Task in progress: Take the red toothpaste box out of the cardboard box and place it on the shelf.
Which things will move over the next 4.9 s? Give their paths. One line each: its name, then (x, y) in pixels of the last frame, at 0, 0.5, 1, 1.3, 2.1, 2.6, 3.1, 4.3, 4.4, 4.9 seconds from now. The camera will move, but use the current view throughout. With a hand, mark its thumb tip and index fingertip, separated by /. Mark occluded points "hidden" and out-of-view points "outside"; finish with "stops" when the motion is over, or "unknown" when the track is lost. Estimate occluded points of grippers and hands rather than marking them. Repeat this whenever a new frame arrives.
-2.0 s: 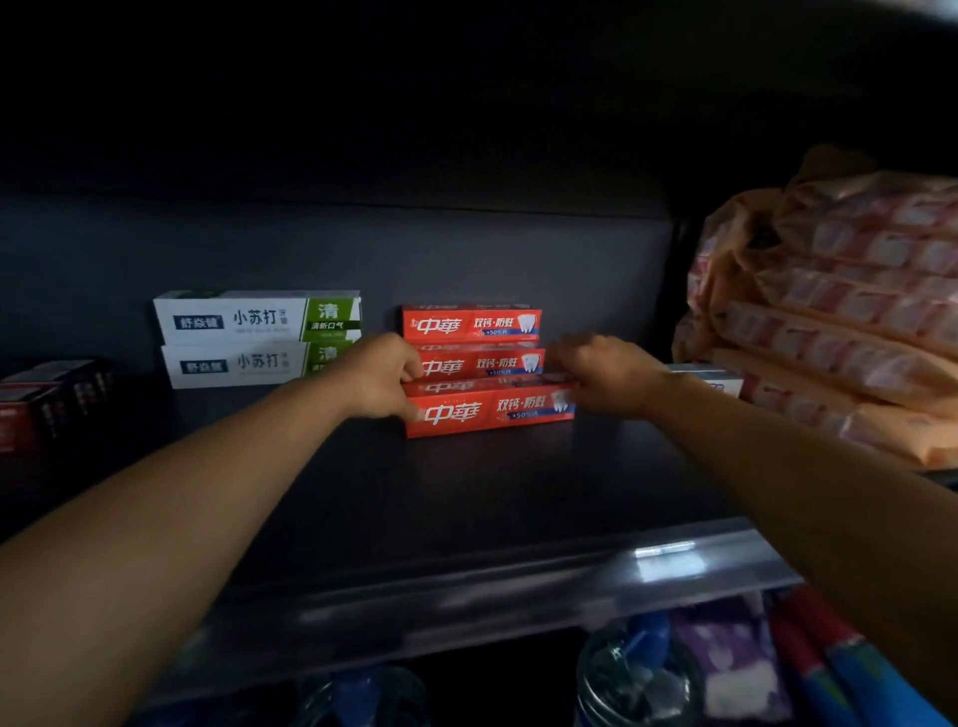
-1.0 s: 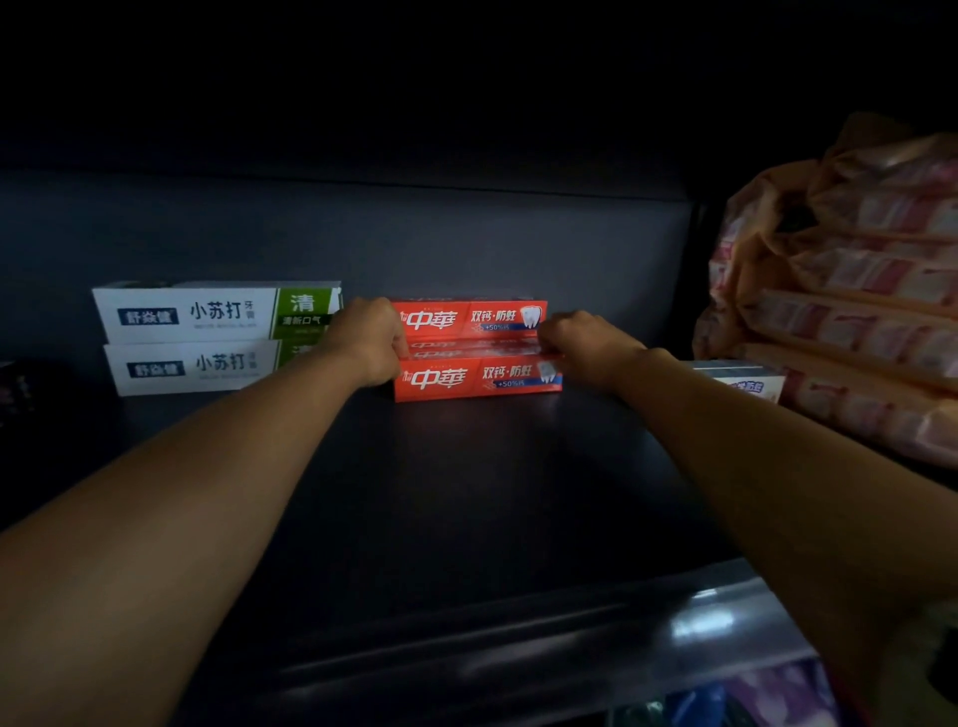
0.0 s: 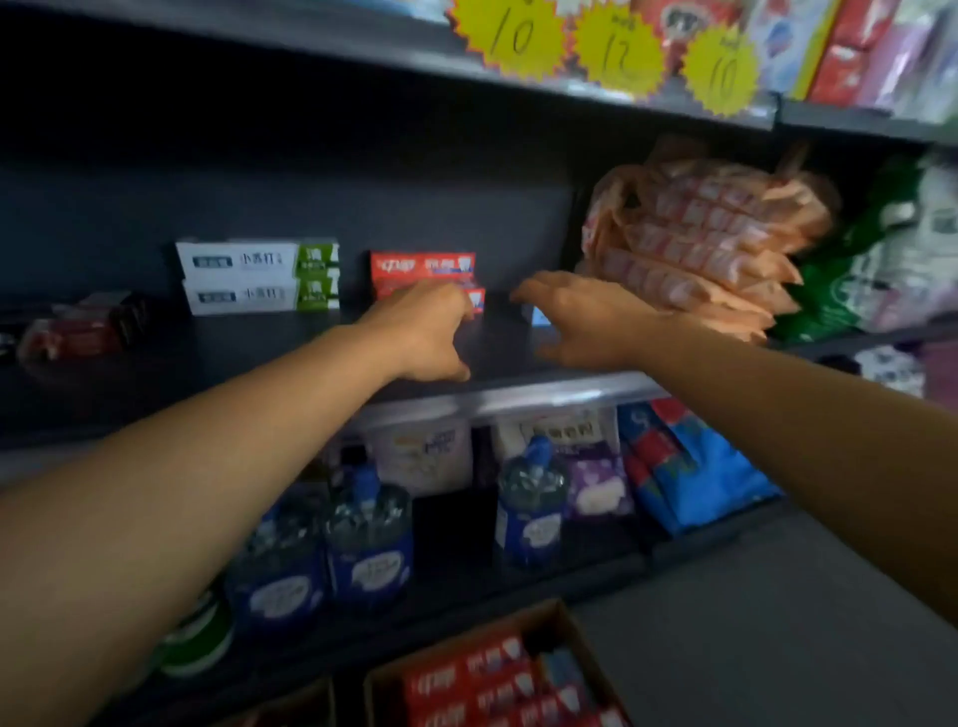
red toothpaste box: hidden outside outside outside outside (562, 605) (527, 360) (450, 332) (446, 329) (438, 315)
left hand: (471, 377)/(462, 328) (539, 643)/(533, 599) outside/(538, 690) outside/(545, 703) outside/(527, 693) (511, 591)/(506, 530) (449, 369)/(448, 330) (409, 337)/(407, 312) (405, 335)/(404, 312) (397, 316)/(395, 298)
right hand: (538, 345)/(514, 290) (592, 625)/(559, 566) outside/(571, 694) outside/(568, 696) outside/(572, 700) (615, 612)/(592, 556) (617, 374)/(602, 323) (498, 328)/(491, 312) (494, 326)/(484, 310) (482, 310)/(469, 291)

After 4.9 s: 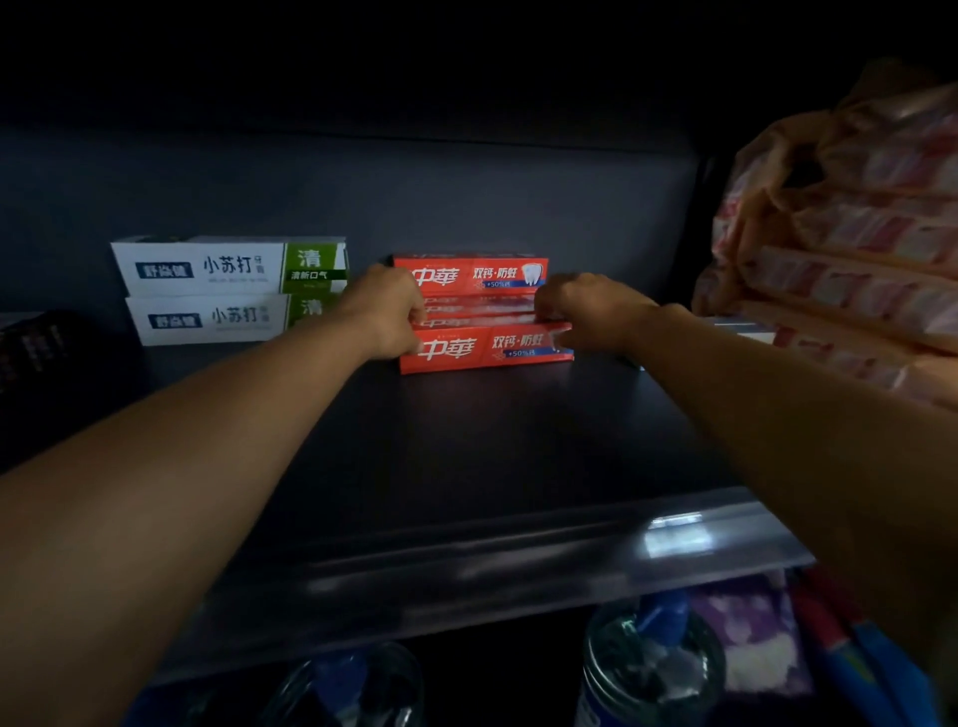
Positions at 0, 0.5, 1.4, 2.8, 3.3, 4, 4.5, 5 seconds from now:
red toothpaste box: outside outside outside outside outside (606, 333) (530, 318) (507, 370)
left hand: (421, 347)/(421, 318) (412, 342)/(416, 312) (590, 681)/(552, 498) outside outside (440, 288)/(437, 159) (421, 330)/(428, 287) (418, 382)/(425, 344)
right hand: (556, 339)/(536, 309) (550, 335)/(531, 303) (738, 602)/(644, 430) outside outside (795, 370)/(771, 252) (646, 366)/(629, 261) (599, 365)/(568, 325)

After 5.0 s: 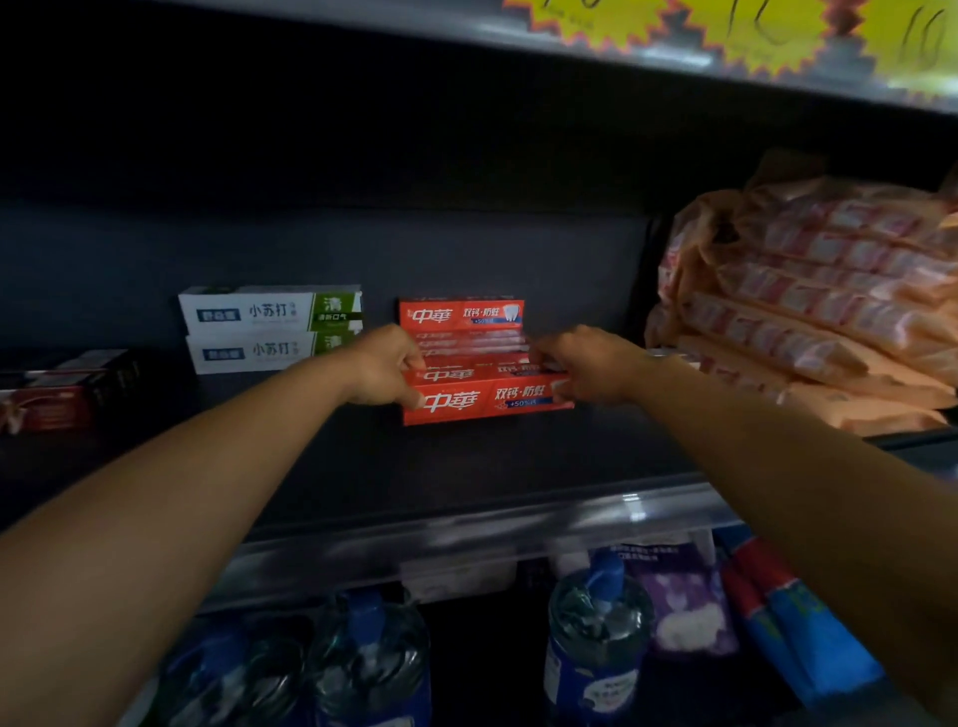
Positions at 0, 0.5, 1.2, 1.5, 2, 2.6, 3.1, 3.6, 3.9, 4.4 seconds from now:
red toothpaste box: (488, 396) (483, 395) (475, 380) (477, 380) (484, 381) stops
left hand: (423, 406)/(428, 377) (423, 403)/(424, 371) (415, 384)/(416, 364) (418, 383)/(419, 362) (439, 391)/(436, 348) outside/(541, 671) outside outside outside outside
right hand: (557, 391)/(535, 361) (539, 391)/(521, 347) (531, 375)/(517, 349) (533, 376)/(518, 351) (534, 388)/(518, 342) (655, 676)/(614, 586) outside outside outside outside

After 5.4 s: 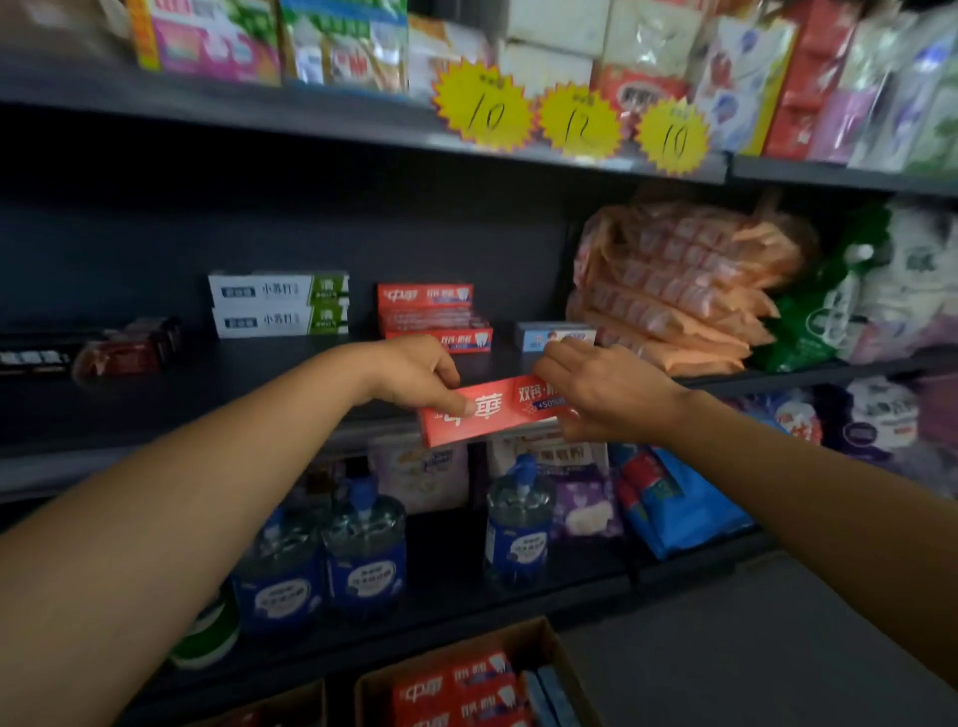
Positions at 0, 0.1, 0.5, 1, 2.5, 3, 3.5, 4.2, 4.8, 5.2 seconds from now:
red toothpaste box: (497, 408) (488, 386) (455, 340) (458, 359) (447, 344) stops
left hand: (473, 412)/(461, 395) (461, 395)/(455, 388) (418, 353)/(419, 322) (430, 367)/(427, 335) (405, 342)/(404, 332) (439, 349)/(435, 328) (460, 545)/(447, 532) outside/(461, 722) outside/(447, 723) (447, 720)/(439, 706)
right hand: (566, 425)/(556, 385) (562, 396)/(549, 362) (515, 343)/(505, 309) (508, 359)/(499, 337) (488, 344)/(480, 317) (484, 350)/(480, 316) (525, 537)/(509, 495) outside/(476, 694) outside/(478, 698) outside/(483, 675)

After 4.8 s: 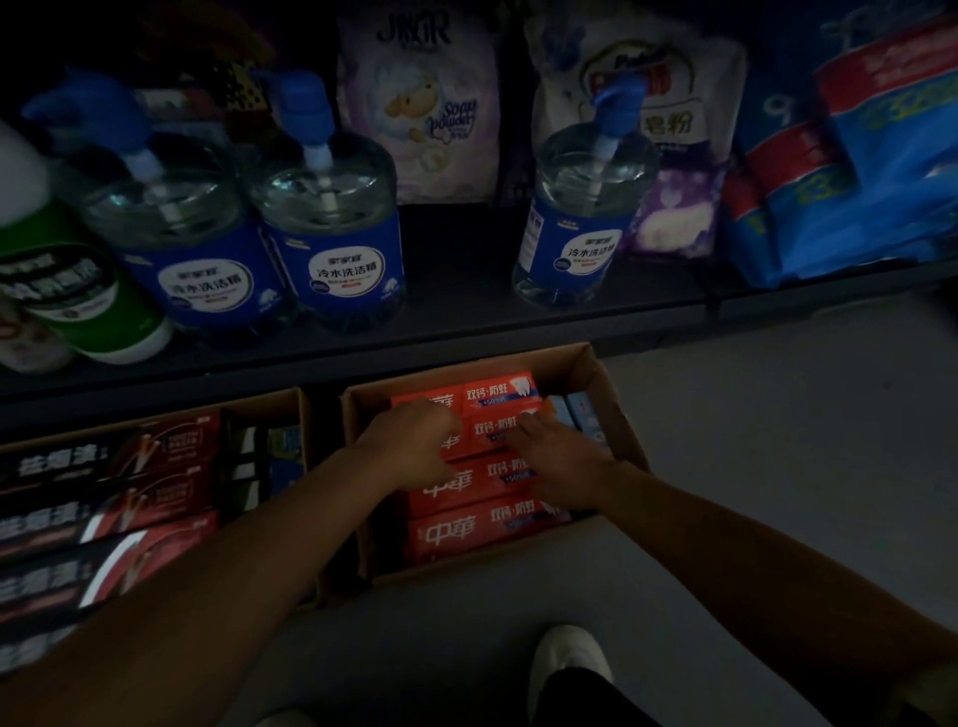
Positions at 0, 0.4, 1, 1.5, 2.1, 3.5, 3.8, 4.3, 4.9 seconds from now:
red toothpaste box: (476, 481) (478, 467) outside hidden outside outside outside stops
left hand: (456, 474)/(458, 448) (459, 452)/(449, 436) outside unknown
right hand: (517, 486)/(495, 424) (530, 481)/(505, 404) (796, 55)/outside unknown

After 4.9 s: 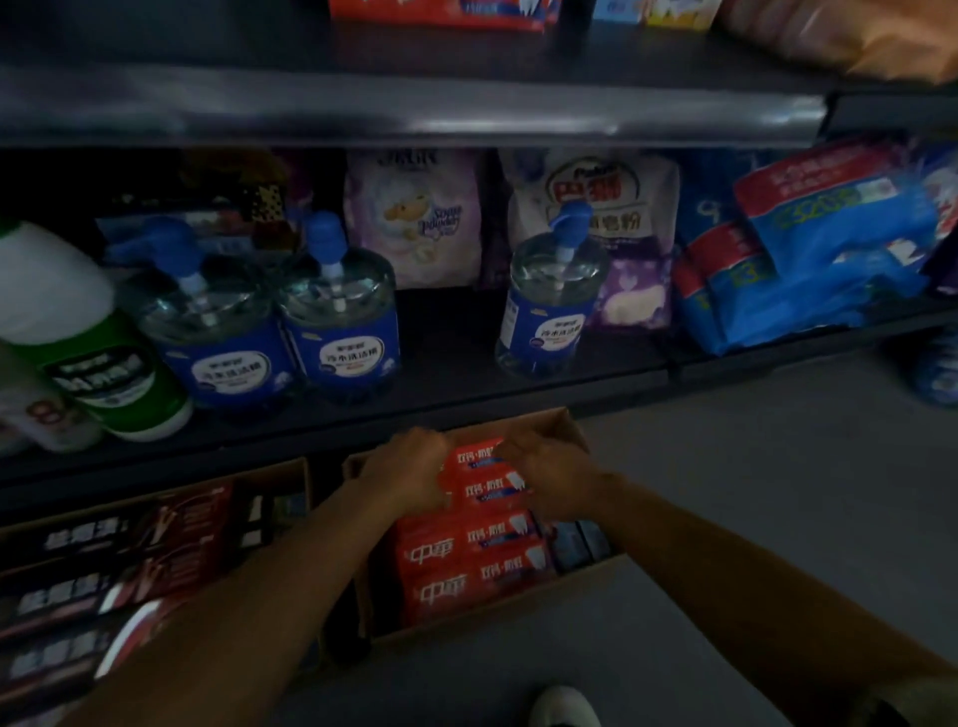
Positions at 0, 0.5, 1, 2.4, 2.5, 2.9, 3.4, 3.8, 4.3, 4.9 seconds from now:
red toothpaste box: (461, 493) (461, 493) (459, 508) outside outside outside (504, 13) (495, 8) outside outside
left hand: (448, 502)/(450, 472) (439, 514)/(444, 481) (439, 519)/(445, 481) outside outside outside (440, 8)/outside outside outside (484, 372)/(480, 309)
right hand: (500, 495)/(485, 441) (492, 512)/(474, 455) (499, 523)/(480, 474) outside outside outside (583, 33)/outside (570, 25)/outside outside (562, 358)/(533, 286)

